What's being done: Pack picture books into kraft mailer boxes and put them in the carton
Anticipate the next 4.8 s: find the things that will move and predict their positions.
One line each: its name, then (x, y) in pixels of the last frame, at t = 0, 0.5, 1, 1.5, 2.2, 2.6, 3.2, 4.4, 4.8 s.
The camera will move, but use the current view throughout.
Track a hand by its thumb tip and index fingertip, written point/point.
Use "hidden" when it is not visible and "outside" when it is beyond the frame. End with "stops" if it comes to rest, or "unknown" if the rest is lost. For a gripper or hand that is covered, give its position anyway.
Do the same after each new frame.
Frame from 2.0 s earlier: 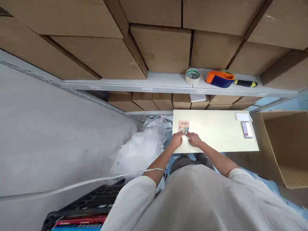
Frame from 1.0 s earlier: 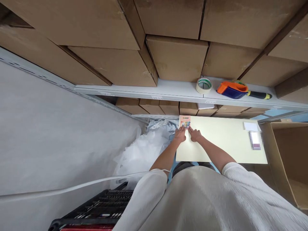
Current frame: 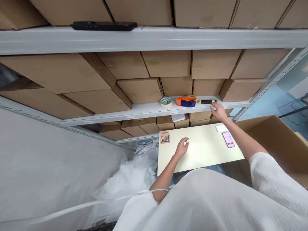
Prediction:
black and yellow utility knife: (207, 101) (205, 102) (217, 123) (221, 141) (222, 143) stops
orange and blue tape dispenser: (187, 101) (187, 101) (187, 101) (187, 101) (187, 101) (186, 101) (196, 111) (212, 139) (214, 139)
left hand: (187, 143)/(189, 139) (194, 149)/(196, 145) (199, 148)/(202, 145) (199, 152)/(202, 149) (195, 148)/(198, 145) (187, 149)/(190, 146) (189, 149)/(192, 146) (194, 154)/(197, 152) (189, 157)/(190, 153)
right hand: (211, 108)/(210, 104) (209, 103)/(205, 101) (219, 127)/(218, 123) (222, 144)/(221, 142) (208, 119)/(206, 117) (190, 104)/(189, 100) (200, 117)/(199, 114) (212, 143)/(212, 142) (203, 138)/(202, 138)

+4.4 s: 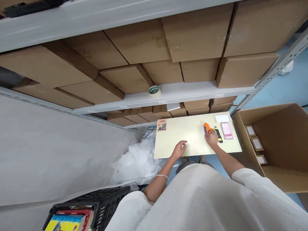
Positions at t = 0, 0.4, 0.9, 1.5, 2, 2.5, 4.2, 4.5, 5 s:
white foam wrapping sheet: hidden hidden hidden hidden hidden (149, 162) (176, 142) stops
left hand: (184, 145)/(188, 142) (178, 148)/(180, 143) (151, 164)/(151, 159) (136, 173)/(134, 168) (142, 170)/(139, 169) (143, 170)/(140, 172) (166, 150)/(167, 144) (171, 150)/(172, 145) (166, 144)/(168, 139)
right hand: (206, 135)/(207, 133) (196, 129)/(195, 129) (163, 143)/(163, 143) (142, 159)/(142, 160) (138, 163)/(140, 164) (142, 162)/(144, 163) (178, 132)/(179, 130) (181, 136)/(179, 133) (178, 139)/(176, 137)

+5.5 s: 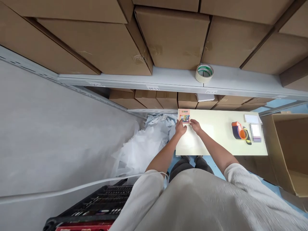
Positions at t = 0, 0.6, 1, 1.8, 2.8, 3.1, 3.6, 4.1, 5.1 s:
small pink picture book: (184, 117) (187, 117) (197, 126) (200, 135) (199, 133) (199, 133) (211, 131) (204, 130) (208, 131)
white foam wrapping sheet: (188, 136) (188, 136) (188, 136) (194, 136) (197, 134) (198, 134) (207, 133) (201, 131) (205, 132)
left hand: (186, 127)/(183, 120) (185, 124)/(186, 119) (192, 134)/(193, 130) (198, 148)/(201, 139) (197, 144)/(200, 137) (197, 145)/(200, 138) (209, 142)/(211, 138) (198, 134)/(199, 135) (205, 140)/(206, 135)
right hand: (190, 123)/(189, 120) (192, 121)/(193, 120) (201, 130)/(201, 130) (211, 137)/(214, 136) (202, 138)/(200, 136) (205, 137)/(205, 136) (212, 135)/(215, 136) (206, 134)/(205, 135) (213, 134)/(213, 131)

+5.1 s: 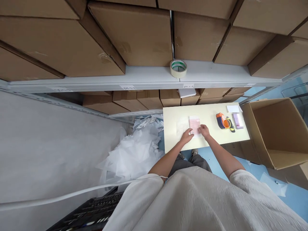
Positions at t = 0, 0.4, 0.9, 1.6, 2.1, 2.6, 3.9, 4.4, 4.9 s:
black and yellow utility knife: (231, 124) (231, 124) (231, 123) (234, 118) (204, 124) (185, 128) (186, 139) (189, 141) (197, 135)
left hand: (193, 135)/(193, 129) (195, 133)/(196, 130) (206, 135)/(208, 131) (200, 138)/(202, 134) (183, 139)/(185, 135) (172, 139)/(174, 136) stops
right hand: (199, 128)/(200, 125) (207, 127)/(206, 125) (231, 128)/(230, 125) (232, 123)/(234, 120) (204, 124)/(203, 124) (185, 130)/(187, 131) (187, 140)/(188, 143) (190, 143)/(192, 146) (196, 137)/(196, 137)

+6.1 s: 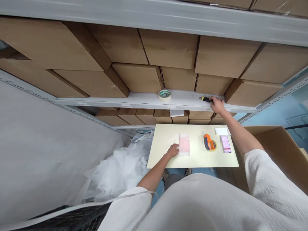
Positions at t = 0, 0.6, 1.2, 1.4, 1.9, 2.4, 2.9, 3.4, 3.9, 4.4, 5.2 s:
small pink picture book: (184, 144) (184, 144) (185, 144) (185, 145) (177, 144) (175, 144) (175, 145) (171, 143) (162, 135) (160, 134) (164, 136)
white foam wrapping sheet: (184, 145) (184, 145) (185, 144) (185, 145) (177, 145) (175, 145) (175, 146) (171, 144) (162, 137) (160, 136) (164, 137)
left hand: (177, 150)/(179, 146) (176, 151)/(177, 147) (180, 155)/(183, 149) (180, 156)/(183, 150) (172, 147)/(175, 145) (169, 149)/(169, 145) (170, 149)/(169, 144) (167, 147)/(167, 144) (159, 140)/(158, 136) (158, 142)/(159, 137) (171, 147)/(172, 144)
right hand: (211, 103)/(209, 100) (194, 131)/(190, 129) (190, 148)/(191, 145) (189, 148)/(191, 145) (178, 145)/(179, 144) (180, 148)/(180, 146) (177, 147)/(178, 147) (175, 145)/(176, 145) (165, 139)/(166, 136) (164, 140)/(166, 138) (182, 148)/(182, 146)

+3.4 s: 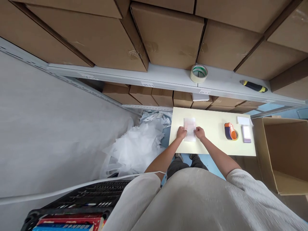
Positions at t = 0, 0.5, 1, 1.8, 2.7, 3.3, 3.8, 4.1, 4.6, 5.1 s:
small pink picture book: (190, 128) (180, 119) (179, 118) (183, 120) stops
white foam wrapping sheet: (190, 129) (180, 121) (179, 120) (183, 121) stops
left hand: (186, 131)/(185, 128) (177, 123)/(176, 119) (177, 126)/(177, 121) (194, 134)/(194, 130) (188, 168)/(187, 163) outside outside unknown
right hand: (195, 131)/(195, 131) (184, 123)/(185, 120) (184, 124)/(185, 122) (206, 135)/(204, 133) (196, 158)/(193, 156) outside outside outside outside outside

